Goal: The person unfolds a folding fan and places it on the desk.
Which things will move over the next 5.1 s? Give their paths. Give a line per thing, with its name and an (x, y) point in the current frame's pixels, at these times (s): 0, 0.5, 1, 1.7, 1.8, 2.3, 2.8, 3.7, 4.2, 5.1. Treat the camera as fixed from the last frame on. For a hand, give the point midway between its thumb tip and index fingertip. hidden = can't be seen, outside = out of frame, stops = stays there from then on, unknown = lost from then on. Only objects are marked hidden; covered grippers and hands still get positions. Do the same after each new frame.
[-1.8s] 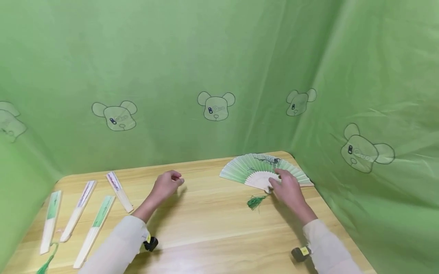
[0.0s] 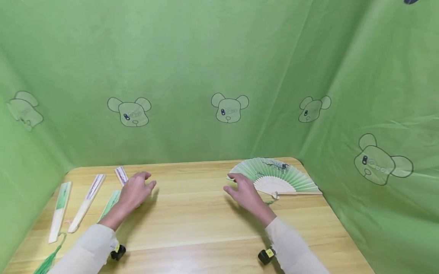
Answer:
white folding fan with red blossoms: (123, 180) (123, 180) (123, 180) (123, 180) (123, 180) (129, 186) (129, 186) (128, 188) (129, 187) (140, 188)
left hand: (164, 177) (155, 175) (147, 173) (139, 175) (138, 175) (138, 179) (139, 180) (139, 177) (140, 177) (151, 178)
right hand: (237, 179) (230, 182) (225, 183) (216, 185) (216, 185) (209, 187) (204, 189) (194, 192) (188, 194) (181, 196)

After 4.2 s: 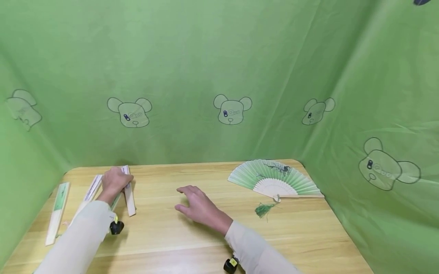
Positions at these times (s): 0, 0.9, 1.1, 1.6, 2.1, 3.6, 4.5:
white folding fan with red blossoms: (128, 190) (140, 190) (142, 190) (148, 193) (155, 195) (176, 198) (191, 203)
left hand: (140, 179) (151, 179) (152, 178) (159, 179) (166, 181) (185, 183) (201, 197)
right hand: (188, 196) (182, 199) (180, 200) (178, 202) (175, 203) (192, 206) (207, 212)

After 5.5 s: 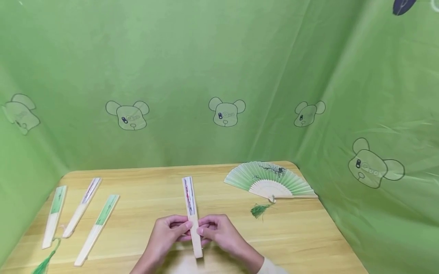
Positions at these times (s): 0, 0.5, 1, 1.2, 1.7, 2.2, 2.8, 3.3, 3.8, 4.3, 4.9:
right hand: (207, 227) (206, 227) (205, 227) (205, 227) (205, 229) (205, 230) (207, 227) (208, 224) (210, 222) stops

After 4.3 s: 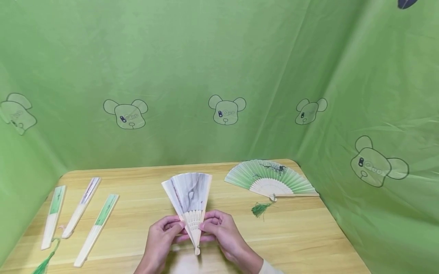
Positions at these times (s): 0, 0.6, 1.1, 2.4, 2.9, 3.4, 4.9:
white folding fan with red blossoms: (191, 209) (191, 208) (192, 206) (192, 203) (191, 203) (191, 201) (193, 196)
right hand: (212, 222) (213, 220) (214, 218) (216, 216) (215, 216) (217, 214) (223, 210)

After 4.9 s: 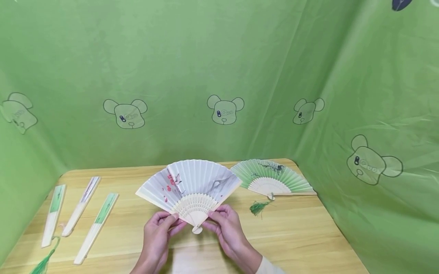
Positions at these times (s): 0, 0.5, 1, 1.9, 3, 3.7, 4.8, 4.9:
white folding fan with red blossoms: (192, 194) (193, 191) (194, 187) (195, 180) (196, 178) (197, 178) (196, 183) (196, 183)
left hand: (189, 213) (188, 210) (188, 208) (189, 202) (186, 198) (179, 197) (165, 196) (165, 196)
right hand: (221, 209) (223, 206) (225, 203) (227, 199) (229, 195) (235, 192) (247, 191) (247, 191)

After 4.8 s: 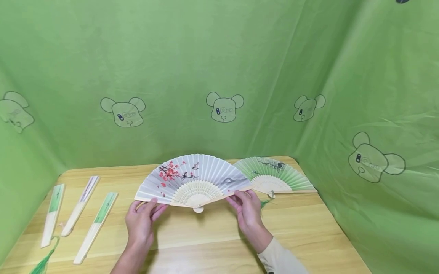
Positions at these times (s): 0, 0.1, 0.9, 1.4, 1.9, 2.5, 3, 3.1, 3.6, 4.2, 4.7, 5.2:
white folding fan with red blossoms: (195, 181) (196, 181) (192, 182) (186, 182) (185, 182) stops
left hand: (165, 195) (164, 195) (158, 197) (153, 195) (149, 193) (151, 194) (151, 193) (151, 193) (151, 193) (151, 193) (153, 190) (153, 188)
right hand: (247, 189) (247, 190) (250, 188) (245, 192) (246, 191) (245, 191) (243, 192) (243, 192) (241, 192) (242, 192) (242, 188) (237, 188)

